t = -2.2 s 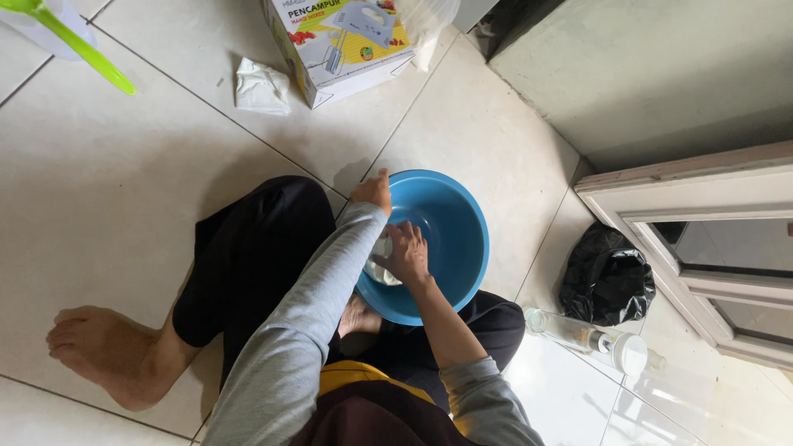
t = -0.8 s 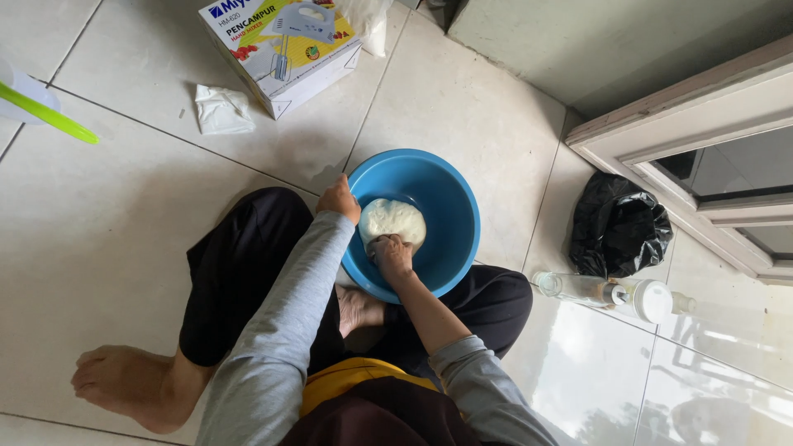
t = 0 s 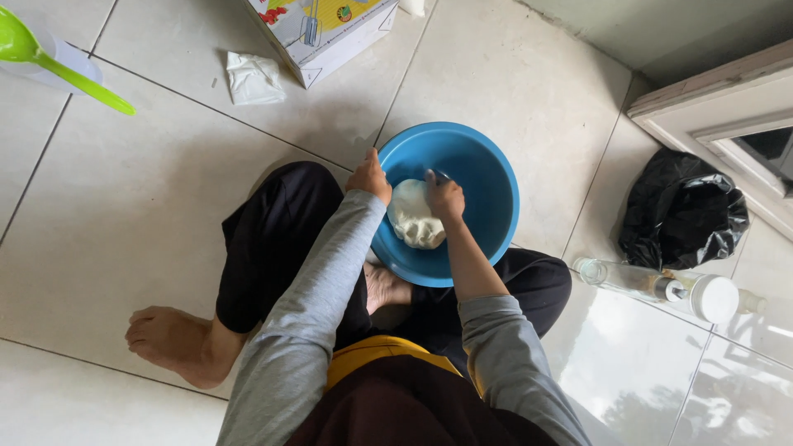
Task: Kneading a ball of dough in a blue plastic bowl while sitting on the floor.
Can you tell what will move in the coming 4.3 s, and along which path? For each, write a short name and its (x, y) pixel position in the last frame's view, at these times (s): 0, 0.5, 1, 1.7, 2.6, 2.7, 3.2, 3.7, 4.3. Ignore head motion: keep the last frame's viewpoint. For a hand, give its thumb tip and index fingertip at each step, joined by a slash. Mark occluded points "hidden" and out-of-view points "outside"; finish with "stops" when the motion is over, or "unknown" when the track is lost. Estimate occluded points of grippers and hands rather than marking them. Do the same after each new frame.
ball of white dough: (418, 214) (411, 242) (405, 238) (448, 209) (409, 219) (408, 217) (413, 217) (414, 217) (407, 225)
right hand: (425, 172)/(433, 189) (404, 256)/(422, 251) (389, 242)/(403, 208) (481, 194)/(472, 188) (399, 238)/(400, 223) (399, 234)/(400, 217) (418, 255)/(411, 224) (459, 206)/(467, 196) (391, 219)/(409, 202)

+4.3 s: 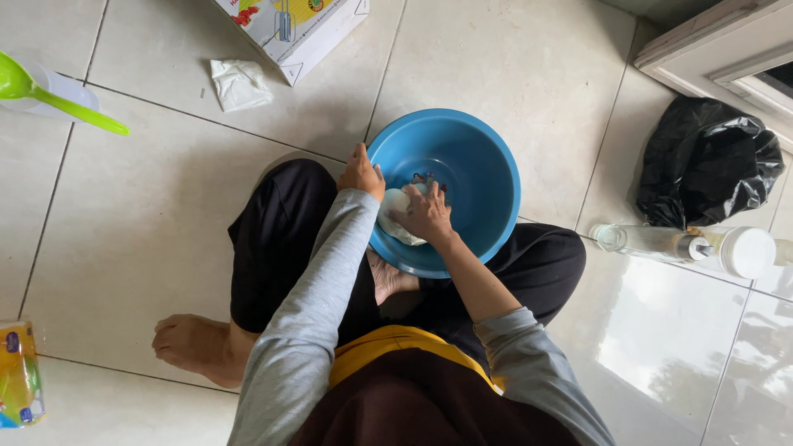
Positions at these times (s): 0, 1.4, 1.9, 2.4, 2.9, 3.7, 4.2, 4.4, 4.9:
ball of white dough: (406, 214) (413, 199) (412, 195) (422, 203) (417, 205) (416, 227) (424, 181) (418, 184) (419, 195)
left hand: (374, 166)/(363, 152) (356, 169)/(350, 152) (360, 167)/(353, 151) (361, 165)/(356, 150) (362, 165)/(356, 149) (362, 167)/(353, 146) (360, 167)/(352, 149) (369, 160)/(355, 147) (370, 147)/(358, 130)
right hand: (388, 211)/(406, 191) (390, 217)/(387, 206) (386, 218)/(382, 205) (421, 245)/(413, 229) (423, 170)/(437, 166) (415, 229)/(429, 207) (410, 211)/(405, 187) (408, 220)/(390, 198) (415, 236)/(404, 228)

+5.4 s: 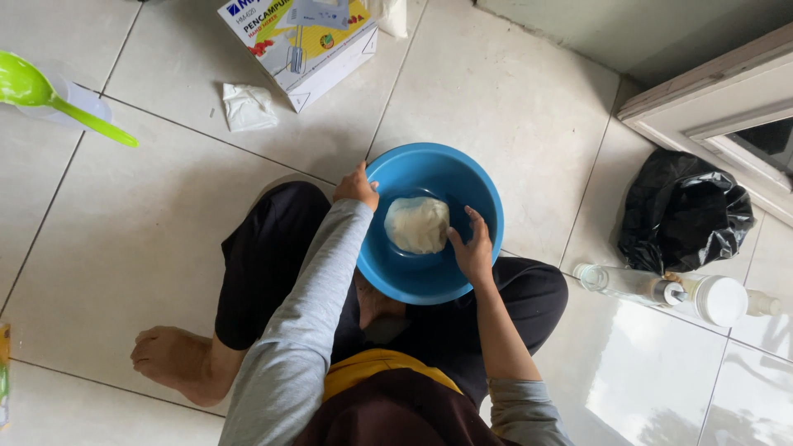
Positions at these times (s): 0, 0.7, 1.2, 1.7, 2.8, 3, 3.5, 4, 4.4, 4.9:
blue plastic bowl: (426, 223) (429, 231) (427, 242) (465, 246) (429, 226) (425, 224) (429, 211) (435, 217) (435, 217) (423, 219)
ball of white dough: (416, 224) (417, 240) (418, 272) (441, 285) (399, 233) (391, 243) (411, 235) (412, 226) (414, 230) (397, 228)
left hand: (374, 180)/(362, 164) (378, 186)/(361, 169) (361, 201)/(354, 190) (384, 180)/(383, 173) (364, 190)/(353, 175) (364, 185)/(356, 164) (363, 190)/(356, 158) (351, 190)/(332, 177) (242, 154)/(222, 143) (362, 184)/(352, 163)
right hand: (451, 227)/(468, 209) (423, 204)/(426, 208) (416, 255)/(430, 233) (447, 254)/(464, 226) (371, 209)/(380, 201) (367, 261)/(370, 241) (419, 234)/(440, 217) (406, 199)/(418, 190) (409, 200)/(420, 191) (385, 204)/(392, 195)

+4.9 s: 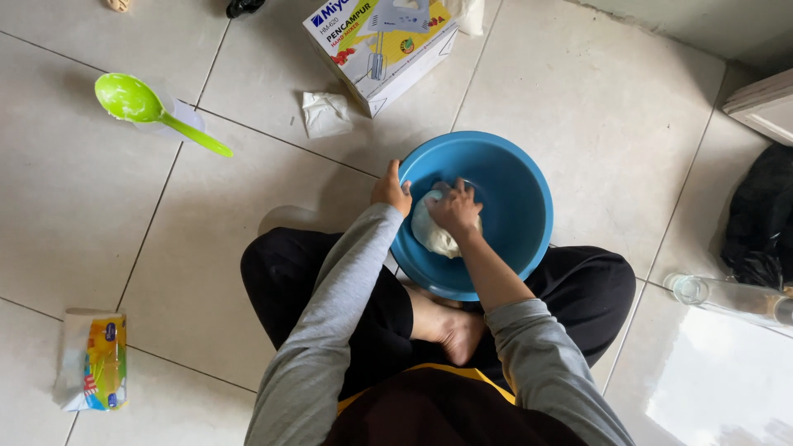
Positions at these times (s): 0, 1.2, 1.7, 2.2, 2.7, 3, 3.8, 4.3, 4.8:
blue plastic bowl: (470, 216) (457, 196) (465, 214) (473, 212) (463, 224) (478, 203) (465, 226) (468, 218) (463, 211)
ball of white dough: (441, 224) (446, 207) (453, 224) (469, 212) (455, 216) (467, 209) (462, 243) (446, 224) (469, 220)
left hand: (406, 182)/(397, 161) (390, 197)/(371, 183) (447, 154)/(439, 125) (417, 236)/(389, 226) (424, 168)/(417, 151) (414, 174)/(397, 157) (424, 174)/(410, 150) (409, 176)/(398, 155) (401, 180)/(391, 157)
right hand: (430, 202)/(437, 193) (433, 201)/(429, 199) (485, 236)/(501, 239) (473, 182)/(481, 183) (431, 198)/(448, 179) (422, 202)/(421, 200) (490, 234)/(505, 232) (416, 205)/(418, 203) (473, 220)/(485, 214)

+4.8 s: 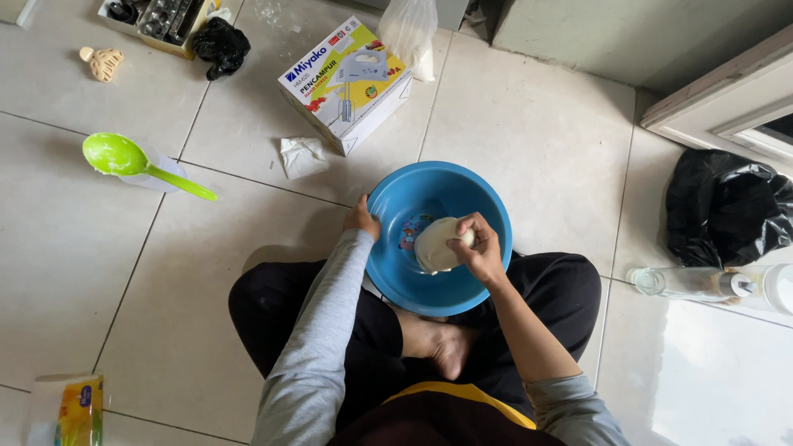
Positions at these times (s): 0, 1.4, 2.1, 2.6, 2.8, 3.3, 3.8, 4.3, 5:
ball of white dough: (442, 244) (415, 240) (414, 270) (425, 290) (439, 289) (424, 246) (443, 239) (414, 249) (437, 224)
right hand: (446, 244)/(457, 237) (462, 245)/(455, 233) (402, 271)/(407, 250) (432, 287)/(444, 283) (457, 279)/(478, 272) (425, 241)/(432, 240) (446, 222)/(466, 207) (393, 272)/(392, 267) (419, 209)/(435, 201)

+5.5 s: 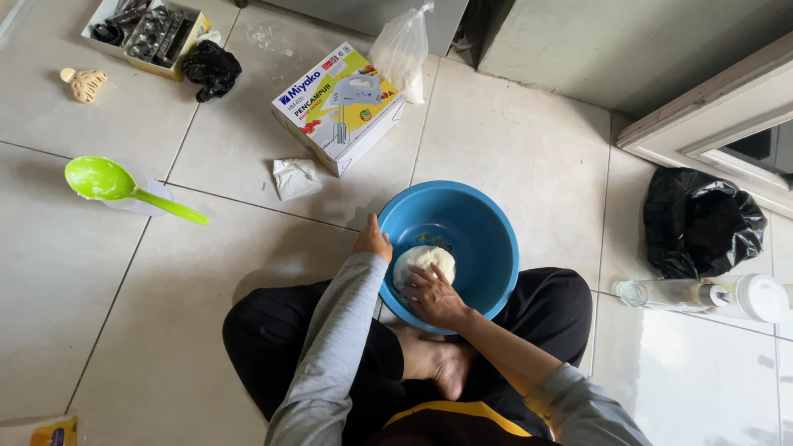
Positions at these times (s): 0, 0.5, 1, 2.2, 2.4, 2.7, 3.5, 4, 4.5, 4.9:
ball of white dough: (424, 271) (432, 256) (413, 274) (420, 282) (445, 274) (440, 249) (438, 279) (421, 254) (432, 280) (438, 239)
right hand: (404, 300)/(406, 295) (428, 228)/(440, 227) (394, 294)/(402, 284) (404, 301)/(408, 290) (453, 281)/(462, 266) (439, 222)/(450, 215) (440, 284)/(453, 276) (397, 229)/(406, 223) (436, 304)/(436, 287) (444, 226)/(449, 206)

